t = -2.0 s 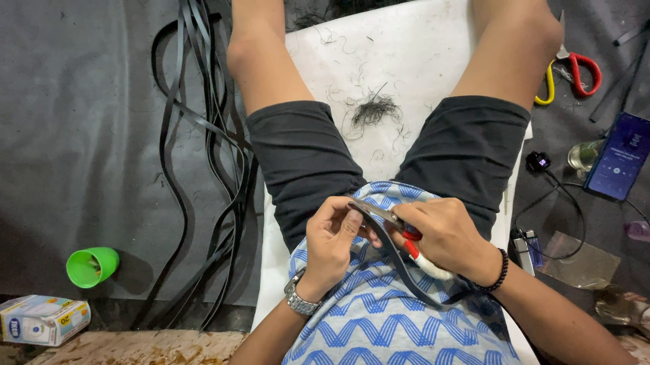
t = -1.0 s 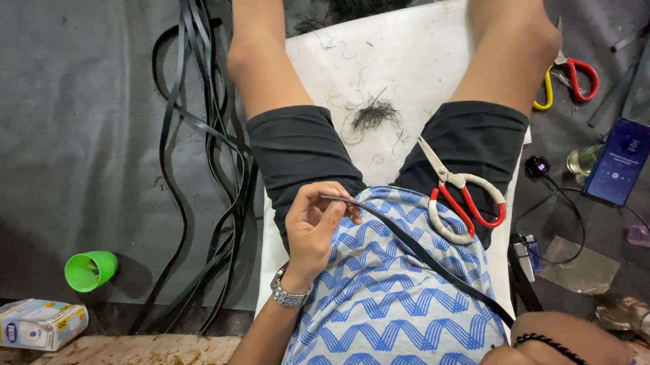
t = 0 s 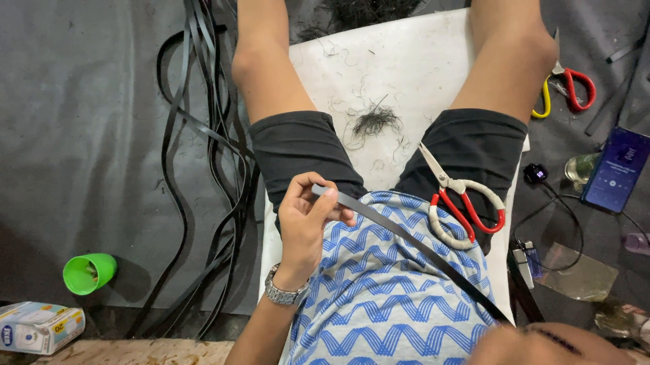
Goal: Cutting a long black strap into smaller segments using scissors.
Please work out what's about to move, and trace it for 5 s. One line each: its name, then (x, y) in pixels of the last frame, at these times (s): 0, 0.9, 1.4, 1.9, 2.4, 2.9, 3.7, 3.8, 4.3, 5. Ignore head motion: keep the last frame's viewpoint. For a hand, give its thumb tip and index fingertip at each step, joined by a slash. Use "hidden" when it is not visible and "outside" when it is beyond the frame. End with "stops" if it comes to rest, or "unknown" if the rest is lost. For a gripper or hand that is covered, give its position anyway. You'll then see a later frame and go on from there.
red and white handled scissors: (455, 196) (455, 196) (455, 196) (455, 196) (458, 190) (455, 191) (422, 204) (422, 205) (416, 212) (419, 250)
long black strap: (452, 274) (391, 245) (318, 170) (301, 56) (332, 78) (346, 82) (359, 92) (359, 93) (355, 98) (342, 108)
left hand: (332, 192)/(326, 182) (160, 177)/(149, 162) (196, 231)/(208, 232) (298, 158)/(302, 152) (352, 186)/(348, 170) (363, 193)/(362, 186) (392, 212)/(385, 206) (394, 213)/(386, 207) (382, 208)/(372, 190) (377, 212)/(363, 192)
right hand: (381, 300)/(377, 249) (563, 321)/(521, 289) unknown

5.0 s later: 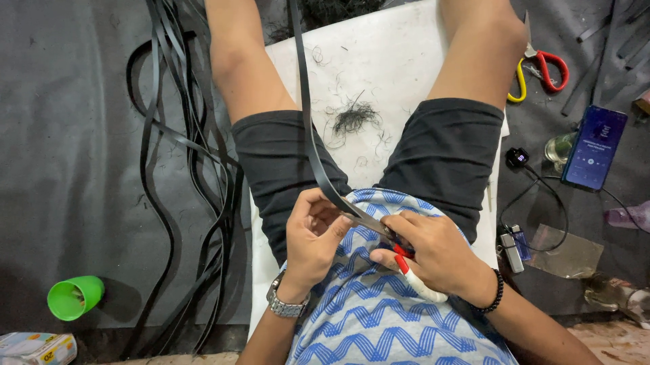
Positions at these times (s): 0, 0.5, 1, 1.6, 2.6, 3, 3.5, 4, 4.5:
red and white handled scissors: (397, 250) (397, 250) (406, 248) (419, 248) (402, 255) (417, 244) (423, 246) (403, 254) (400, 250)
long black strap: (307, 114) (307, 115) (310, 116) (289, 129) (308, 140) (311, 142) (293, 149) (309, 158) (316, 163)
left hand: (352, 216)/(336, 197) (356, 218)/(339, 200) (360, 221)/(345, 205) (326, 206)/(320, 194) (353, 225)/(345, 218) (356, 226)/(349, 218) (322, 199)/(320, 191) (346, 213)/(340, 208) (350, 219)/(345, 215)
right hand: (375, 254)/(382, 228) (375, 252)/(384, 232) (380, 244)/(387, 231) (393, 244)/(394, 228) (392, 252)/(391, 238) (388, 243)/(390, 240) (397, 242)/(399, 234) (386, 250)/(390, 240) (393, 247)/(393, 236)

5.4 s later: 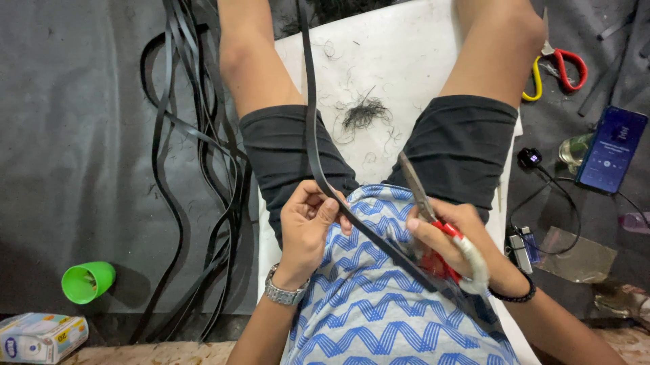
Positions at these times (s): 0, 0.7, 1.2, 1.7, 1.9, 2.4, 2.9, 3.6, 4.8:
red and white handled scissors: (439, 229) (412, 248) (422, 236) (450, 237) (433, 255) (424, 248) (428, 242) (427, 248) (415, 249)
long black strap: (315, 162) (319, 168) (324, 172) (336, 177) (330, 179) (335, 182) (335, 186) (333, 190) (343, 193)
left hand: (336, 198)/(335, 192) (353, 205)/(349, 205) (354, 204)/(350, 203) (352, 206)/(353, 200) (358, 211)/(356, 202) (367, 218)/(363, 208) (360, 209)/(358, 209) (348, 206)/(347, 208) (353, 211)/(354, 208)
right hand: (408, 233)/(414, 233) (410, 240)/(404, 233) (401, 227)/(403, 222) (419, 239)/(427, 242) (413, 255)/(419, 238) (411, 245)/(416, 236) (406, 234)/(407, 228) (411, 248)/(415, 229) (406, 247)/(408, 239)

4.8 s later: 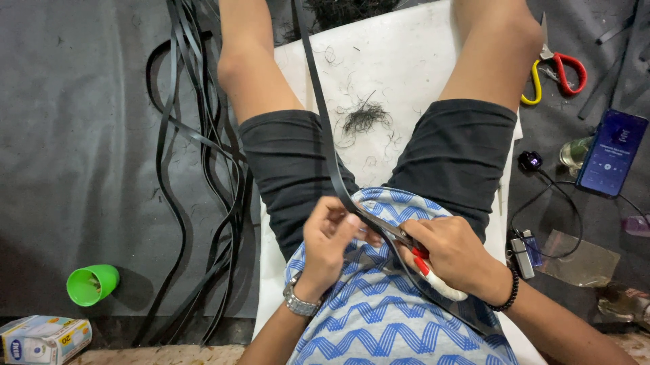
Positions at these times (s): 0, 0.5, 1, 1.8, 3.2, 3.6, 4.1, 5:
red and white handled scissors: (414, 250) (410, 252) (410, 248) (440, 247) (423, 248) (435, 243) (413, 250) (411, 248)
long black strap: (342, 195) (340, 197) (344, 201) (325, 189) (351, 203) (334, 201) (345, 205) (349, 208)
left hand: (352, 213)/(353, 210) (356, 214)/(355, 213) (362, 219)/(360, 218) (324, 192)/(325, 187) (362, 217)/(360, 215) (332, 202)/(334, 198) (349, 209)/(349, 211) (358, 217)/(356, 218)
right hand: (405, 248)/(407, 240) (401, 245)/(402, 239) (407, 247)/(403, 236) (414, 243)/(419, 233) (394, 242)/(396, 239) (410, 239)/(413, 231) (410, 246)/(406, 237) (401, 244)/(403, 240)

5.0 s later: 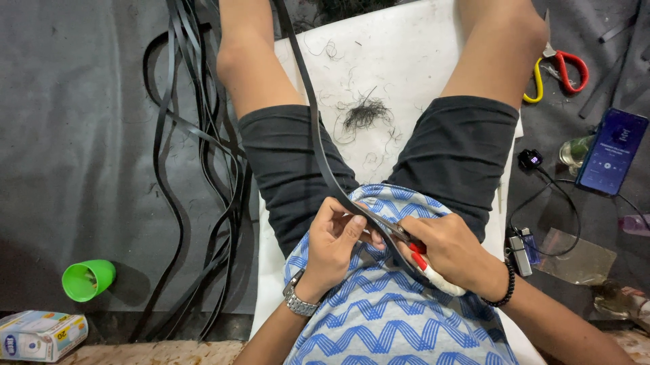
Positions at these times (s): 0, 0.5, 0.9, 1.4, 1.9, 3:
red and white handled scissors: (412, 247) (423, 249) (421, 247) (416, 246) (425, 244) (415, 251)
long black strap: (351, 206) (362, 207) (359, 202) (359, 207) (363, 211) (363, 217)
left hand: (360, 215)/(359, 217) (344, 198)/(346, 196) (348, 201)/(349, 194) (360, 212)/(359, 203) (360, 218)/(362, 208) (359, 219)/(359, 209)
right hand: (403, 244)/(405, 239) (398, 243)/(404, 246) (405, 248)/(409, 226) (401, 244)/(403, 229) (398, 238)/(399, 239) (407, 242)/(408, 236)

